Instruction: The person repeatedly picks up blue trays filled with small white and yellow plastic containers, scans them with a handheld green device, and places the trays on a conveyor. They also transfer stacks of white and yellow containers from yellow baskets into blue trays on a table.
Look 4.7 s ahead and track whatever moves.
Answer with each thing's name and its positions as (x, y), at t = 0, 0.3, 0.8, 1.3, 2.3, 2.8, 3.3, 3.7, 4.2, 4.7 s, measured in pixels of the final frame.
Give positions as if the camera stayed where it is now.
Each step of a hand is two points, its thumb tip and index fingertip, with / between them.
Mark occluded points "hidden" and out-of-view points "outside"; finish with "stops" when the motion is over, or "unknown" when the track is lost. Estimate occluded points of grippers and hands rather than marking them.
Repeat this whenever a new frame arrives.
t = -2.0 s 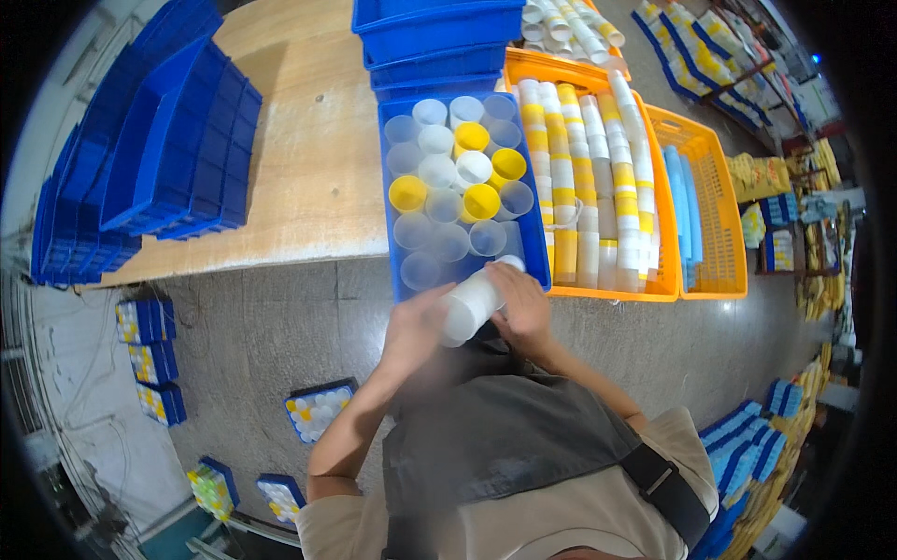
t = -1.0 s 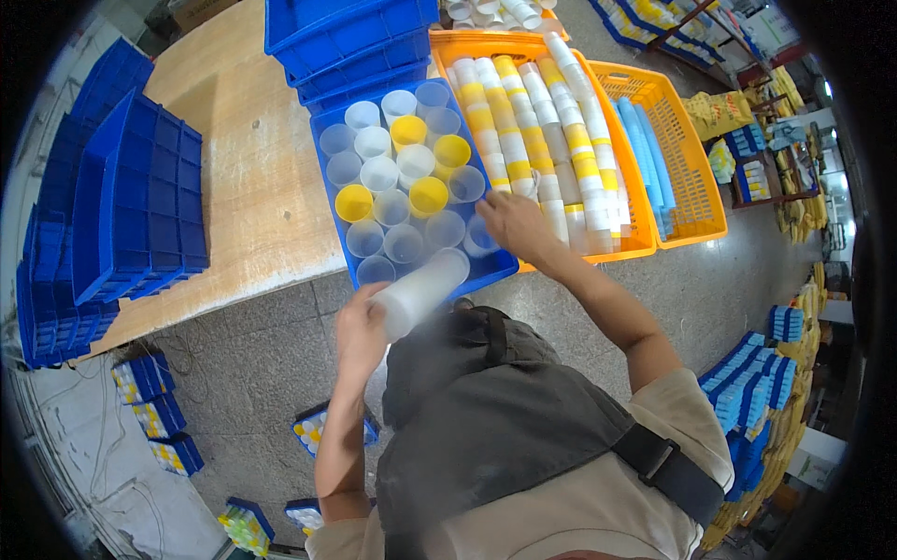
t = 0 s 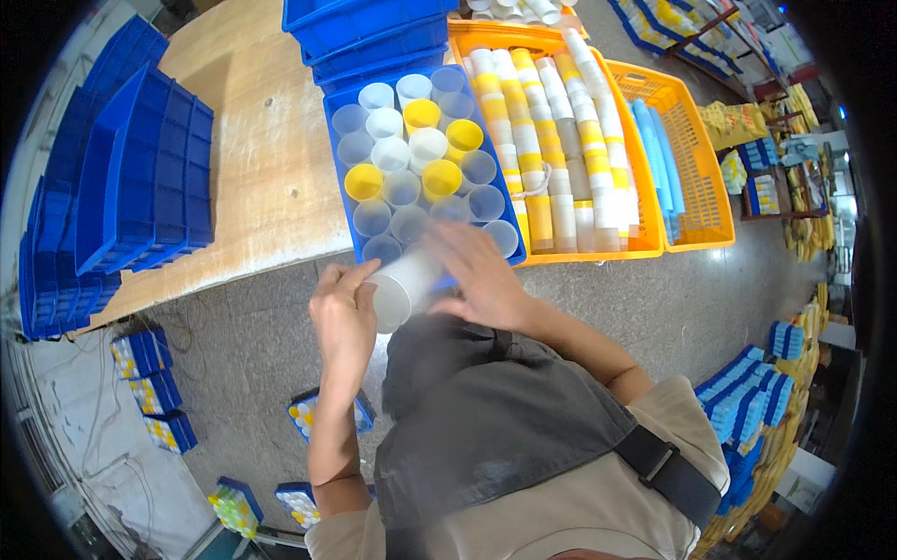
blue tray of mostly clear cups: (421, 175) (421, 175) (421, 175) (414, 241) (306, 425) (317, 425) stops
stack of translucent cups: (402, 288) (290, 311) (436, 295) hidden hidden hidden hidden hidden hidden hidden
white plastic cup: hidden (437, 207) (451, 261) (466, 319) hidden hidden hidden hidden hidden hidden
left hand: (355, 291)/(369, 267) (265, 336)/(259, 302) (400, 351)/(421, 329) (396, 334)/(390, 331) (473, 450)/(480, 446) (486, 436)/(492, 428) (506, 511)/(506, 509) outside outside (527, 558)/(527, 550)
right hand: (440, 304)/(429, 244) (416, 259)/(427, 188) (474, 292)/(438, 247) (461, 111)/(467, 86) (319, 407)/(324, 402) (336, 425)/(336, 418) (389, 538)/(387, 531) outside outside outside

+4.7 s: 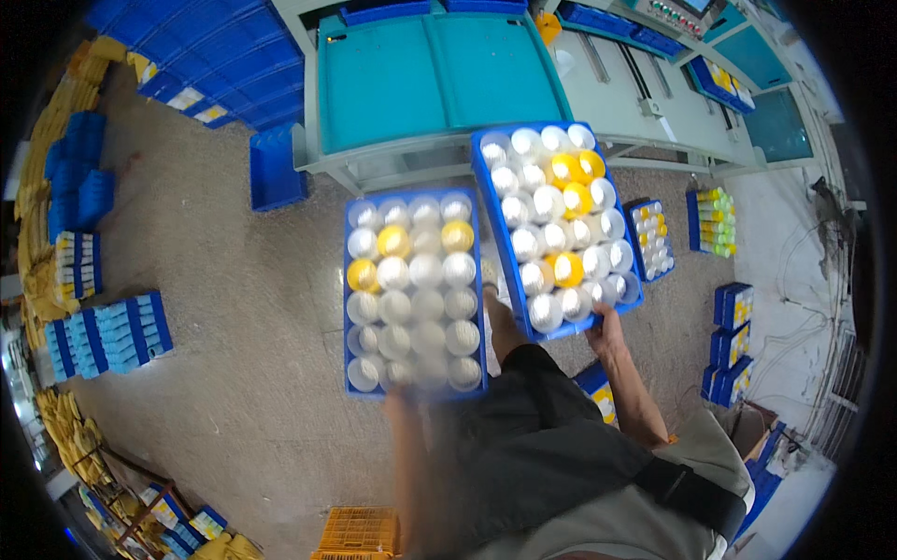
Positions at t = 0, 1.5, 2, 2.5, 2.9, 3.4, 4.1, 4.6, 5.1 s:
blue tray of mostly clear cups: (589, 398) (589, 398) (589, 398) (597, 387) (653, 414) (703, 396) (735, 357) (729, 388) (718, 395)
blue tray of white and yellow containers: (413, 294) (360, 280) stops
blue tray of white and yellow containers: (558, 227) (473, 244) stops
green air blow gun: hidden hidden hidden hidden hidden hidden (758, 455) (758, 455) (775, 415)
left hand: (403, 380)/(397, 371) (434, 337)/(431, 334) (471, 380)/(465, 369) (586, 393)/(578, 385) (689, 369)/(682, 361) (722, 372)/(718, 363) (746, 356)/(744, 351) (734, 396)/(729, 392) (721, 403)/(717, 395)
right hand: (595, 302)/(589, 295) (531, 396)/(526, 397) (556, 416)/(547, 416) (586, 417)/(577, 418) (654, 456)/(646, 457) (710, 428)/(701, 430) (744, 436)/(743, 434) (741, 447)/(739, 448) (763, 413)/(763, 411)

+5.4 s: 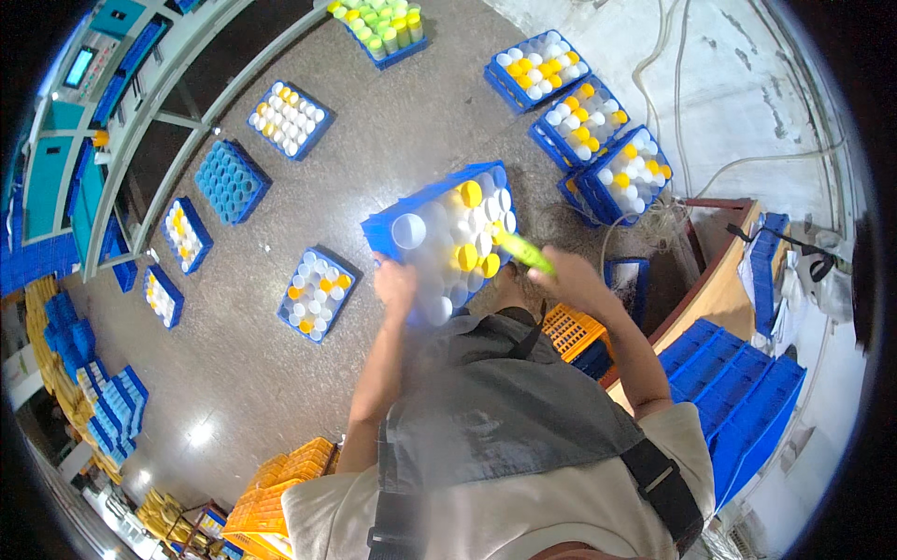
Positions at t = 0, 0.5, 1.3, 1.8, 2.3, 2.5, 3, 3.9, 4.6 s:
blue tray of mostly clear cups: (446, 241) (439, 241) (461, 240) (454, 243) (451, 250) (445, 251) (429, 249) (401, 255) (258, 234)
green air blow gun: (524, 252) (525, 294) (607, 257) (581, 301) (560, 340) (550, 346) (579, 287) (552, 284) (209, 268)
left hand: (404, 267)/(370, 256) (393, 277)/(364, 276) (402, 291)/(393, 294) (410, 288)/(375, 283) (413, 285)/(378, 286) (406, 290)/(376, 293) (393, 311)/(378, 314) (365, 328)/(360, 325) (246, 287)/(243, 295)
right hand: (533, 277)/(546, 258) (526, 297)/(545, 281) (581, 245)/(596, 237) (550, 276)/(561, 256) (542, 309)/(555, 289) (537, 325)/(551, 304) (559, 262)/(574, 253) (545, 267)/(565, 262) (300, 252)/(327, 224)

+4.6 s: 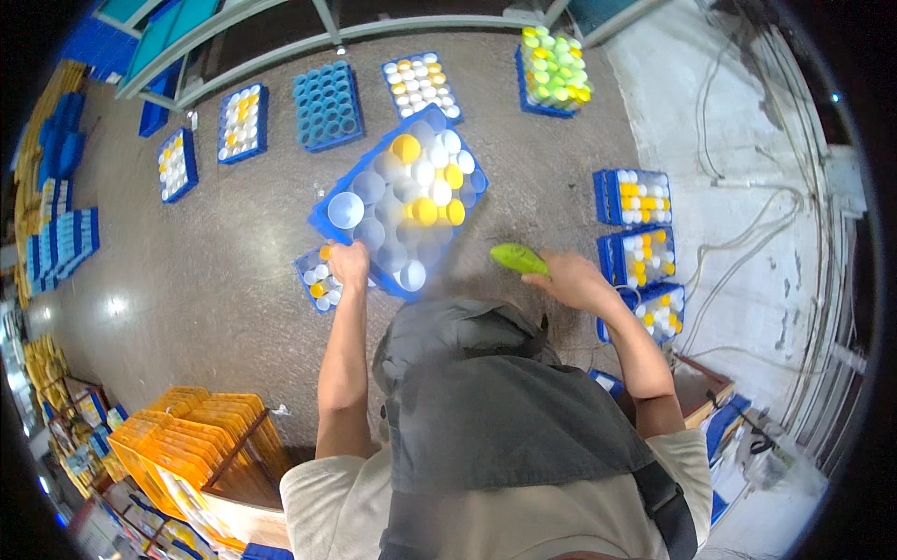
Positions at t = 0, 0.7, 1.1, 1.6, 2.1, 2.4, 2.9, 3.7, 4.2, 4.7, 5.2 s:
blue tray of mostly clear cups: (402, 200) (323, 148) (246, 138) (178, 60) outside stops
blue tray of white, clear and yellow cups: (320, 277) (320, 277) (320, 277) (320, 277) (320, 277) (320, 277) (320, 277) (333, 261) (312, 249) (409, 150) (522, 217)
green air blow gun: (519, 259) (424, 62) (345, 9) (302, 25) (268, 26) (293, 32) (371, 79) (430, 145) (405, 201) (468, 188) (603, 262)
left hand: (356, 241)/(337, 244) (264, 179)/(263, 196) (195, 186)/(198, 191) (153, 90)/(158, 90) (194, 41)/(201, 45) (256, 188)/(258, 194) (344, 245)/(352, 249) (384, 264)/(387, 262) (352, 297)/(354, 310) (376, 197)/(337, 188) (470, 225)/(451, 211)
right hand: (526, 279)/(545, 267) (427, 65)/(451, 63) (350, 8)/(369, 1) (294, 28)/(314, 28) (258, 34)/(276, 24) (287, 41)/(304, 24) (369, 90)/(375, 88) (431, 150)/(439, 151) (414, 199)/(420, 191) (478, 203)/(491, 194) (607, 276)/(614, 275)

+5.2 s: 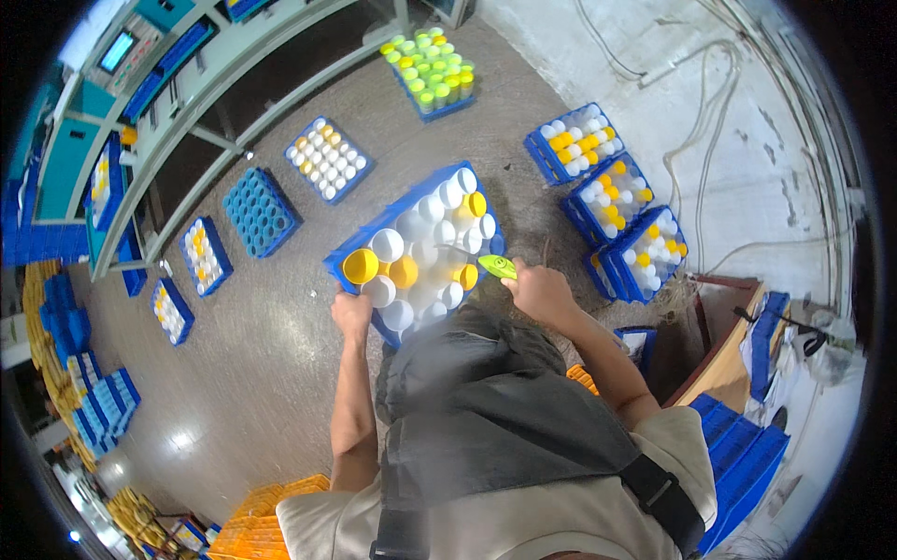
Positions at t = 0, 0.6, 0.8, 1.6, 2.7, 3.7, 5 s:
blue tray of white, clear and yellow cups: (418, 252) (428, 242) (430, 238) (440, 249) (396, 272) (404, 269) (430, 278)
green air blow gun: (498, 267) (564, 220) (557, 203) (534, 257) (414, 335) (518, 285) (526, 381)
left hand: (365, 291)/(347, 285) (367, 292)/(358, 292) (370, 293)/(360, 291) (385, 284)/(364, 277) (340, 312)/(333, 313) (335, 324)/(331, 321) (386, 319)/(376, 324)
right hand: (507, 282)/(520, 274) (568, 234)/(579, 230) (566, 222)/(576, 218) (545, 275)/(554, 261) (425, 353)/(437, 335) (517, 303)/(534, 298) (536, 393)/(542, 383)

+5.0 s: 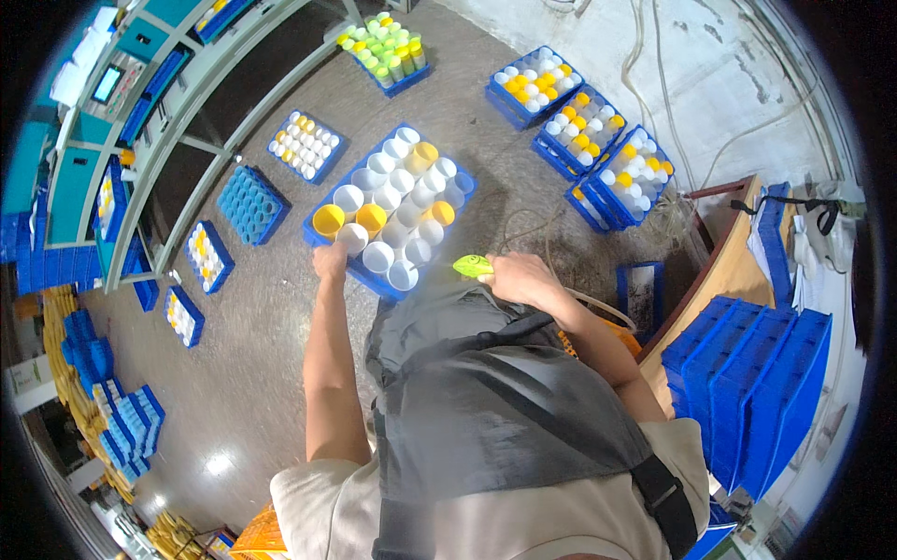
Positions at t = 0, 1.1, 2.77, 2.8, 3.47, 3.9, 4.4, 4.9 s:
blue tray of white, clear and yellow cups: (391, 211) (390, 217) (266, 253) (254, 252) (161, 300) (117, 289) (92, 261) (92, 241)
left hand: (341, 243)/(336, 253) (337, 262)/(331, 274) (268, 322)/(264, 319) (261, 320)/(258, 318) (177, 322)/(181, 322) (123, 313)/(125, 312) (90, 276)/(93, 281) (116, 267)/(118, 268)
right hand: (484, 275)/(496, 270) (485, 266)/(495, 249) (441, 203)/(445, 185) (415, 203)/(418, 186) (294, 156)/(304, 158) (184, 168)/(188, 165) (171, 251)/(179, 246) (140, 193)/(145, 187)

